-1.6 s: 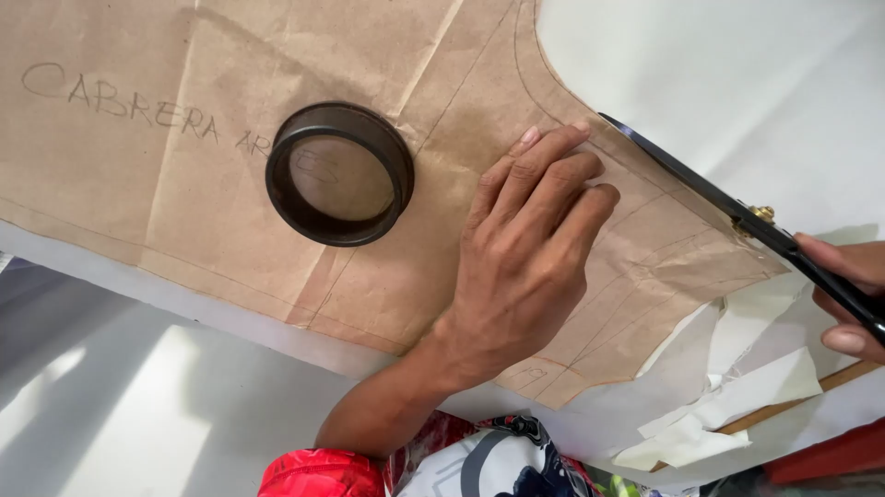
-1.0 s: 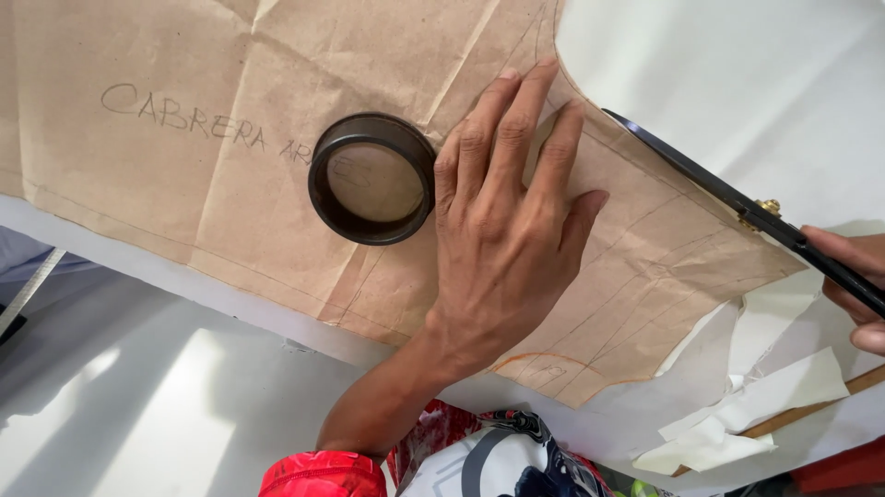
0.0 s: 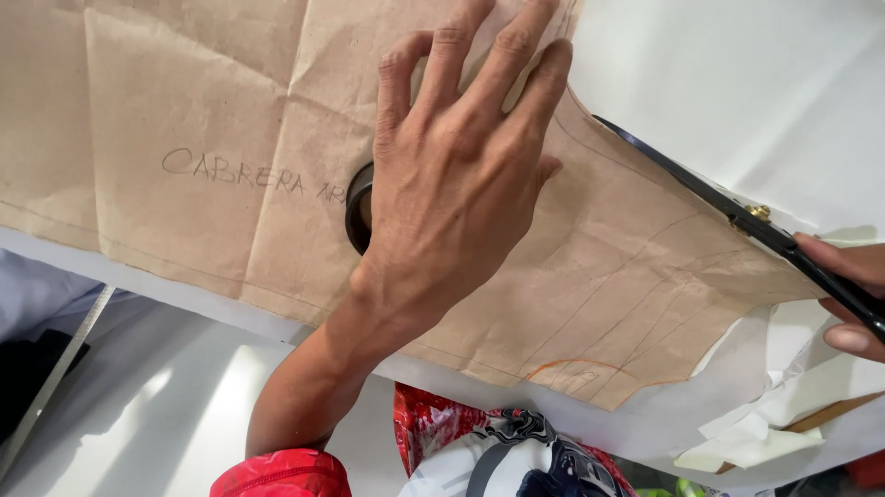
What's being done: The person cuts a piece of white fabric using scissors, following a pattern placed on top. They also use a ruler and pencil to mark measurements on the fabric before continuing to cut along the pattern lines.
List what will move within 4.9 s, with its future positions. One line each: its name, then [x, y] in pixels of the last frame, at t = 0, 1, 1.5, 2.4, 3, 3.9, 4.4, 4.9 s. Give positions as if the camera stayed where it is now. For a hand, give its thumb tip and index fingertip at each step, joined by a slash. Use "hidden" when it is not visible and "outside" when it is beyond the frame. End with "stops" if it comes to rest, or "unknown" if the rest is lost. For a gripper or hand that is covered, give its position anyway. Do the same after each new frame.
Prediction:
large black tailor's scissors with brass pivot: [752, 224] [707, 248] [684, 260] [643, 280] [603, 283] [558, 274] [541, 269] [533, 256]
left hand: [546, 159]/[554, 52] [518, 144]/[551, 36] [499, 24]/[557, 5] [497, 43]/outside [530, 78]/outside [554, 65]/outside [563, 56]/outside [557, 56]/outside
right hand: [827, 330]/[803, 241] [757, 363]/[750, 265] [721, 373]/[724, 275] [650, 389]/[675, 303] [596, 388]/[630, 311] [523, 382]/[580, 309] [496, 370]/[556, 304] [482, 355]/[547, 292]

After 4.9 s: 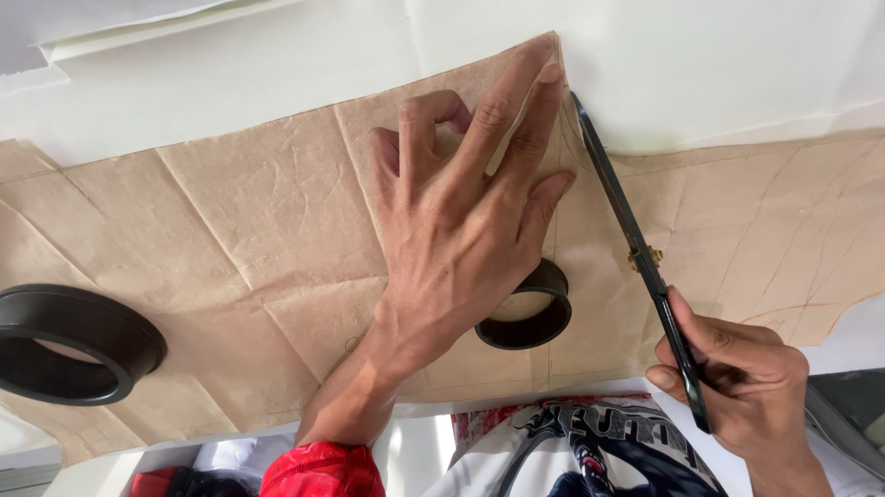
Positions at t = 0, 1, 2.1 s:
large black tailor's scissors with brass pivot: [643, 260] [631, 248] [630, 231]
left hand: [571, 154]/[555, 76] [569, 154]/[552, 57] [572, 152]/[545, 49]
right hand: [645, 369]/[676, 291] [625, 362]/[655, 283] [630, 350]/[659, 266]

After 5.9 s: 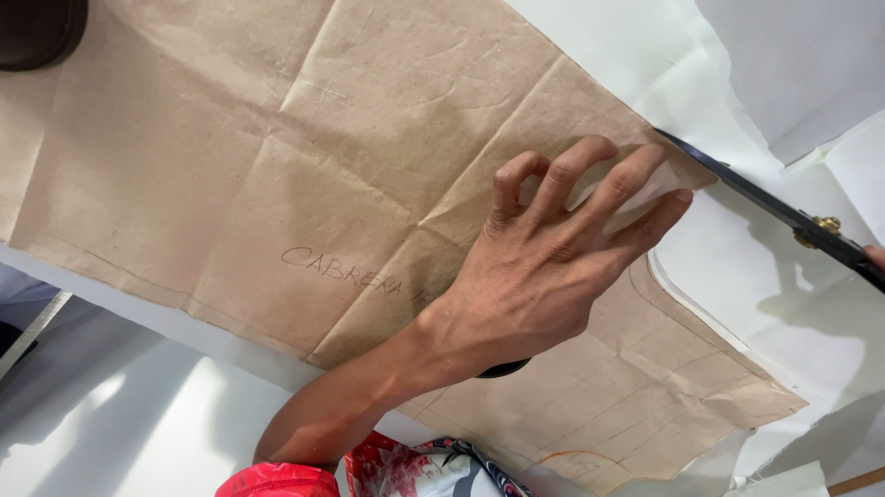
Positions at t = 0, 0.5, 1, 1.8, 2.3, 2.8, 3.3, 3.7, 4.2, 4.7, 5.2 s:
large black tailor's scissors with brass pivot: hidden hidden [792, 211] [773, 193] [758, 190] [740, 193] [726, 185] [722, 185] [878, 361] outside outside
left hand: [558, 243]/[676, 196] [569, 231]/[660, 206] [554, 235]/[638, 228] [543, 181]/[576, 148] [536, 166]/[541, 133] [535, 167]/[536, 129] [522, 160]/[528, 122] [513, 161]/[525, 125] [548, 191]/[542, 134] [555, 209]/[549, 152] [478, 157]/[479, 120]

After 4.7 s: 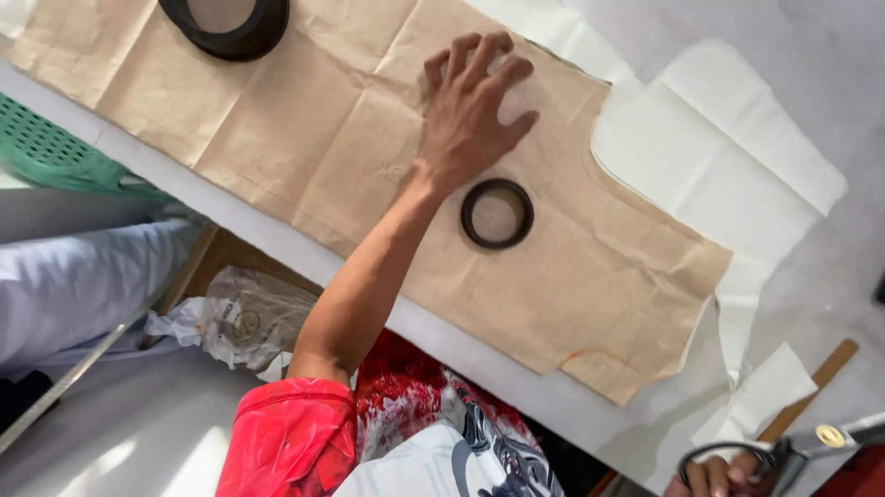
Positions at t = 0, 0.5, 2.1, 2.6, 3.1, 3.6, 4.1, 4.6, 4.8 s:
large black tailor's scissors with brass pivot: [827, 438] [680, 412] [596, 242] [612, 295] [601, 290] [580, 285] stops
left hand: [534, 117]/[525, 74] [488, 85]/[487, 60] [480, 108]/[485, 63] [252, 147]/[250, 135] [79, 73]/[60, 59] [191, 122]/[184, 115] [429, 277]/[432, 279] [500, 337]/[508, 339] [534, 386]/[542, 389]
right hand: outside/[732, 476] [626, 485]/[647, 433] [570, 271]/[607, 223] [569, 317]/[599, 318] [553, 316]/[582, 314] [601, 419]/[611, 418] outside [634, 496]/[611, 484] [592, 444]/[576, 432]

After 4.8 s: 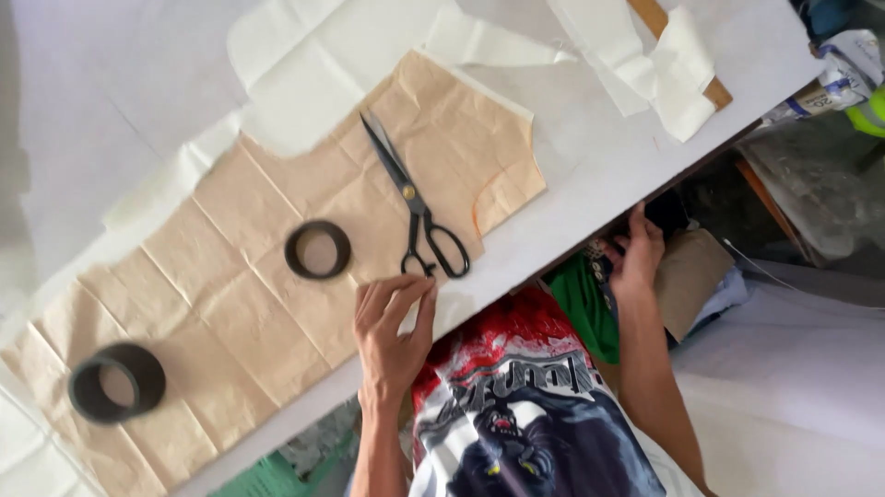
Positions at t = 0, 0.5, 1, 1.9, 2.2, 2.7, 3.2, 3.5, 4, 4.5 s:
brown wooden drawer: hidden [600, 241] [612, 258] [664, 238] [664, 238] [664, 238] [664, 238] [664, 238] [673, 229] [638, 225]
white fabric scraps: [653, 69] [653, 69] [653, 69] [653, 69] [653, 69] [653, 69] [676, 46] [656, 45] hidden hidden
left hand: [436, 291]/[435, 288] [495, 395]/[499, 386] [427, 397]/[430, 397] [435, 388]/[438, 379] [468, 394]/[476, 391] [467, 381]/[467, 373] [460, 345]/[458, 338] [454, 353]/[453, 344] [455, 365]/[456, 359] [456, 361]/[458, 354]
right hand: [642, 208]/[637, 215] [631, 223]/[611, 209] [664, 265]/[642, 227] [630, 247]/[620, 239] [632, 242]/[635, 231] [799, 167]/[801, 156] [667, 82]/[683, 60] [673, 60]/[677, 50] [802, 190]/[801, 181] [788, 232]/[787, 222]

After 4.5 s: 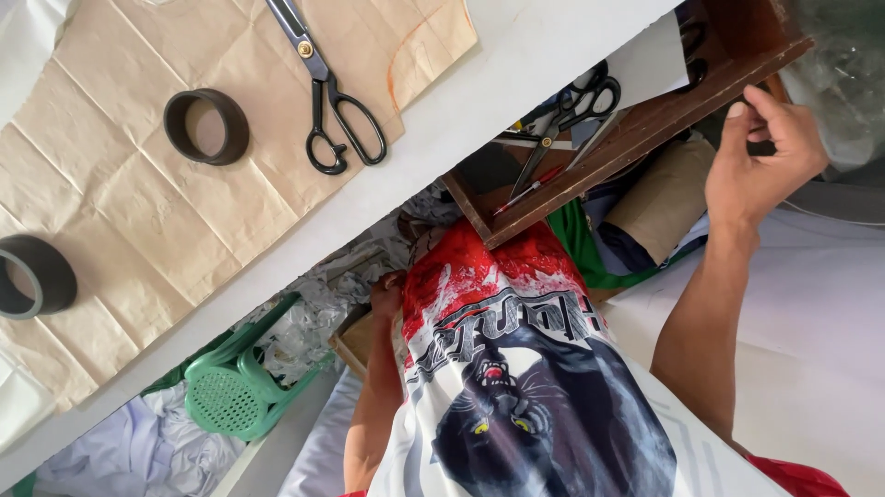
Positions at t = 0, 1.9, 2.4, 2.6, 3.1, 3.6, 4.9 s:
small black ring weight: [206, 127] [206, 127] [206, 127] [206, 127] [206, 127] [206, 127] [135, 201]
wooden ruler: hidden hidden hidden hidden outside [501, 68] outside
left hand: [401, 277]/[405, 271] [395, 292]/[394, 284] [412, 283]/[408, 273] [415, 286]/[412, 276] [421, 292]/[419, 283] [387, 288]/[401, 278] outside

